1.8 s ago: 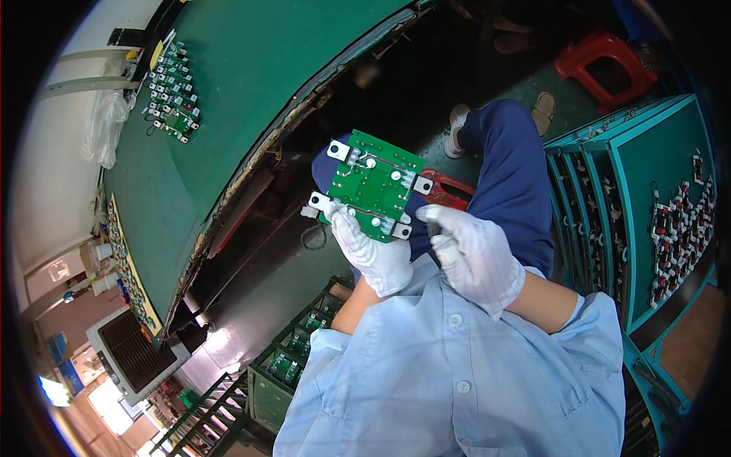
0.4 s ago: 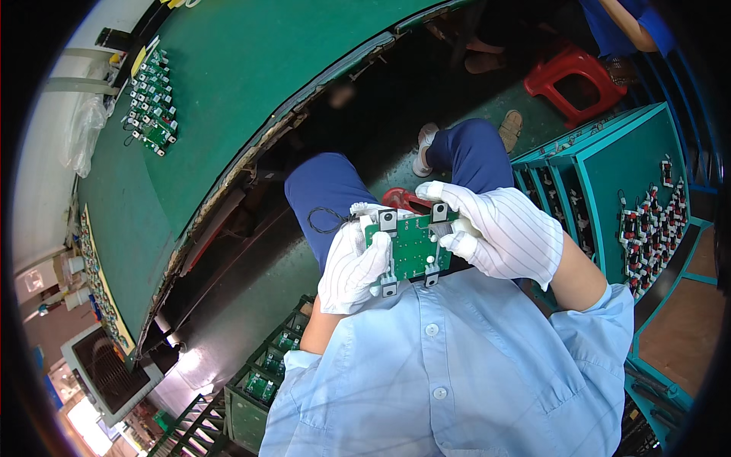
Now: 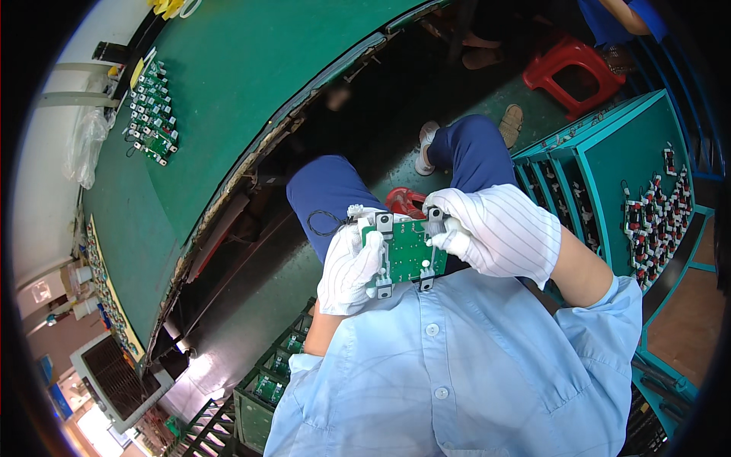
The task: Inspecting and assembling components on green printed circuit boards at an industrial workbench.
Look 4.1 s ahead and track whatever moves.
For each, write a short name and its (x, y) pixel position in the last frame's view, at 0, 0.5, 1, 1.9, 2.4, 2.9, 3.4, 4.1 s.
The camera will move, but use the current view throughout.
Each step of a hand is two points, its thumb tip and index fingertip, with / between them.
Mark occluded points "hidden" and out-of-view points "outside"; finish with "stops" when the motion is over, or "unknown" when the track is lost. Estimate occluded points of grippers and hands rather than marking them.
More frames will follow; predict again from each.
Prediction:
green circuit board with metal tabs: (407, 248) (405, 246) (388, 210) (377, 208) (346, 209) (147, 192) (151, 159) (158, 159)
small blade tool with taped handle: (437, 227) (444, 213) (450, 199) (428, 171) (394, 166) hidden hidden hidden
left hand: (373, 233)/(383, 221) (349, 228)/(377, 219) (322, 190)/(383, 184) (321, 192)/(347, 176) (294, 201)/(323, 186) (150, 194)/(156, 172) (140, 159)/(162, 148) (146, 198)/(153, 177)
right hand: (445, 234)/(441, 210) (450, 187)/(443, 175) (433, 167)/(406, 171) (412, 171)/(388, 162) (380, 188)/(369, 170) (359, 175)/(344, 155) (395, 162)/(386, 155) (418, 175)/(409, 168)

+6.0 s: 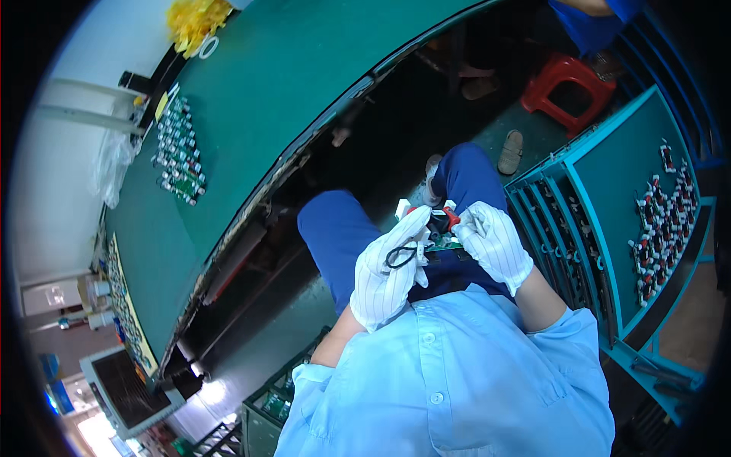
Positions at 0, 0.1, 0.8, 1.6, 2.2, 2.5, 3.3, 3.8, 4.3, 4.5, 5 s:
green circuit board with metal tabs: (435, 227) (430, 230) (412, 240) (410, 251) (425, 252) (424, 249) (417, 251) (420, 242) (426, 239) (424, 241) (418, 256)
small blade tool with taped handle: (475, 226) (474, 228) (469, 257) (478, 214) (477, 213) (472, 206) (462, 204) (462, 205) (464, 202) (462, 203) (467, 215)
left hand: (418, 256)/(422, 215) (410, 259)/(413, 219) (350, 207)/(391, 188) (351, 208)/(393, 188) (358, 227)/(373, 194) (400, 253)/(395, 210) (353, 230)/(400, 224) (367, 234)/(401, 225) (370, 229)/(410, 218) (372, 232)/(407, 221) (389, 244)/(397, 229)
right hand: (465, 241)/(463, 231) (456, 241)/(454, 232) (435, 266)/(440, 239) (453, 213)/(430, 193) (457, 219)/(439, 216) (453, 211)/(436, 213) (457, 206)/(428, 210) (457, 213)/(433, 211) (458, 212)/(433, 208) (458, 211)/(432, 208) (452, 218)/(429, 214)

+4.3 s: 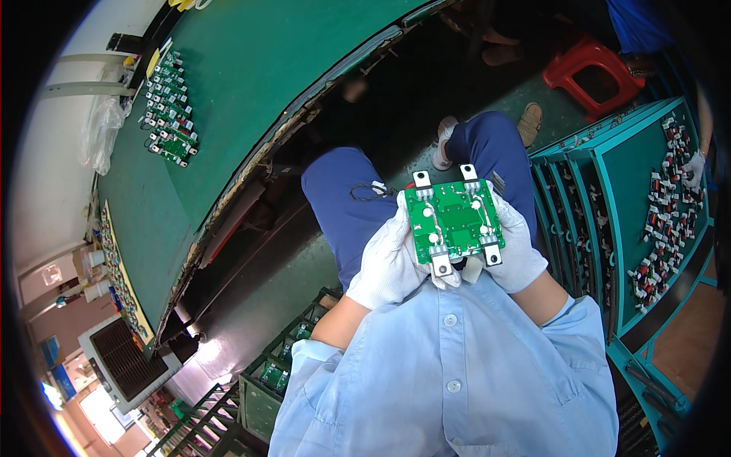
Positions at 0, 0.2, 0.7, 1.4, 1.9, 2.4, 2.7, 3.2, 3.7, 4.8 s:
green circuit board with metal tabs: (453, 221) (450, 222) (440, 236) (437, 225) (381, 191) (371, 193) (368, 194) (362, 196) stops
small blade tool with taped handle: (497, 184) (495, 184) (502, 200) (491, 191) (455, 215) (414, 242) (409, 245) (396, 244) (391, 237) (422, 210)
left hand: (392, 204)/(441, 197) (393, 207)/(436, 200) (406, 219)/(416, 202) (377, 197)/(422, 192) (328, 197)/(369, 177) (318, 220)/(334, 189) (326, 214)/(334, 184) (329, 215)/(324, 186) (338, 205)/(319, 179) (348, 213)/(308, 203)
right hand: (489, 194)/(463, 186) (488, 192)/(461, 185) (486, 203)/(458, 192) (482, 193)/(456, 188) (459, 209)/(440, 201) (414, 262)/(406, 217) (408, 261)/(403, 220) (401, 260)/(399, 220) (402, 248)/(393, 213) (432, 219)/(426, 184)

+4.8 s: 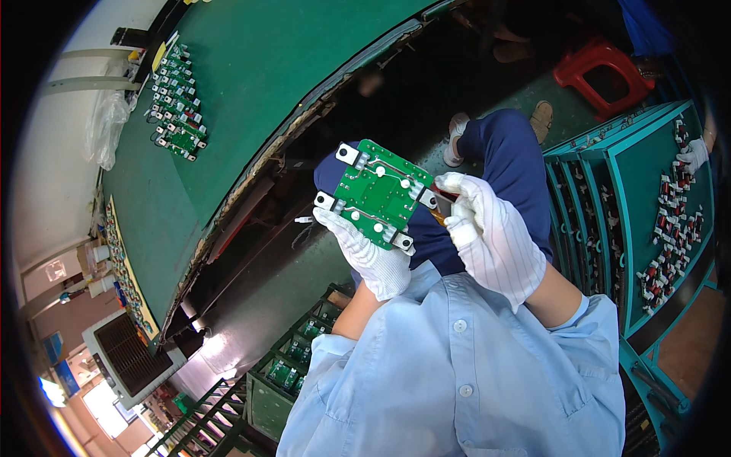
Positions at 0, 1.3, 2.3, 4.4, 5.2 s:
green circuit board with metal tabs: (378, 195) (449, 236) (468, 234) (188, 154) (188, 154)
small blade tool with taped handle: (447, 208) hidden (518, 193) hidden hidden
left hand: (367, 209)/(324, 197) (392, 202)/(434, 196) (454, 252)/(463, 216) (169, 184)/(155, 188) (288, 130)/(285, 111)
right hand: (456, 217)/(451, 181) (497, 183)/(486, 159) (519, 197)/(501, 164) (531, 162)/(540, 147) (639, 288)/(638, 298)

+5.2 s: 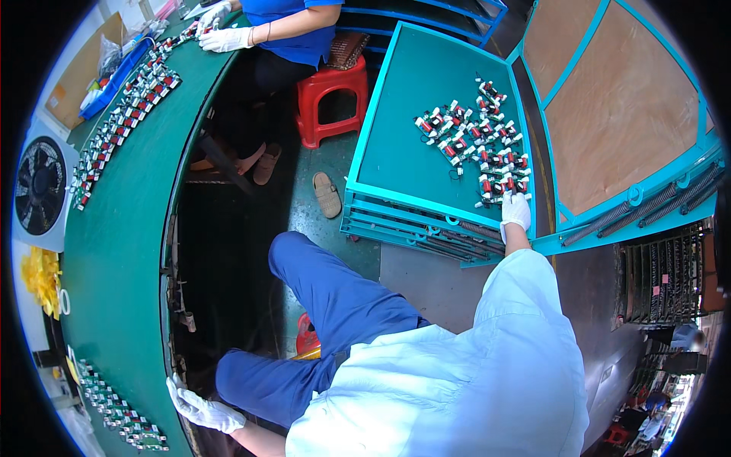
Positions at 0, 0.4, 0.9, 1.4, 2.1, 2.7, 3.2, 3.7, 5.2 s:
green circuit board with metal tabs: (504, 187) (498, 186) (421, 191) (291, 368) (300, 362) (297, 370) (291, 371) (301, 340) (296, 364)
small blade tool with taped handle: hidden hidden hidden (336, 347) (327, 314) (327, 325) (318, 325) (323, 327) (303, 311)
left hand: (177, 394)/(167, 382) (197, 375)/(188, 361) (244, 347)/(247, 331) (233, 387)/(259, 332) (237, 388)/(261, 335) (231, 395)/(260, 338) (234, 379)/(261, 339) (264, 369)/(288, 343) (279, 390)/(269, 360)
right hand: (505, 192)/(514, 195) (506, 190)/(508, 195) (445, 187)/(453, 188) (323, 368)/(314, 350) (307, 334)/(289, 315) (309, 348)/(289, 324) (302, 345)/(282, 320) (305, 318)/(293, 325) (303, 327)/(290, 334)

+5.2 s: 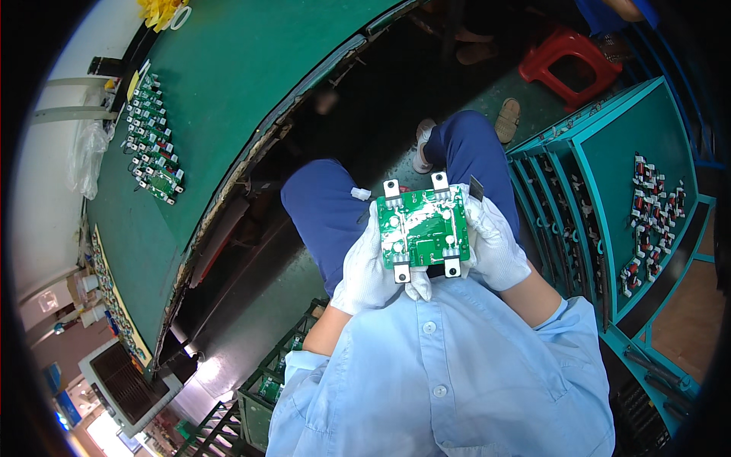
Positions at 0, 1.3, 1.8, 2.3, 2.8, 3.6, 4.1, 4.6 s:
green circuit board with metal tabs: (423, 228) (436, 244) (420, 234) (418, 224) (365, 215) (358, 224) (355, 217) (384, 222)
small blade tool with taped handle: (476, 190) (490, 202) (477, 197) (466, 190) (416, 230) (403, 234) (406, 230) (462, 202)
left hand: (391, 239)/(392, 201) (396, 234)/(419, 225) (347, 203)/(409, 187) (385, 216)/(392, 199) (308, 229)/(345, 194) (310, 251)/(335, 218) (298, 239)/(314, 208) (320, 214)/(361, 188)
right hand: (464, 202)/(439, 197) (476, 208)/(441, 189) (459, 203)/(431, 188) (456, 192)/(433, 192) (425, 241)/(419, 212) (412, 245)/(407, 215) (418, 237)/(411, 213) (464, 215)/(447, 189)

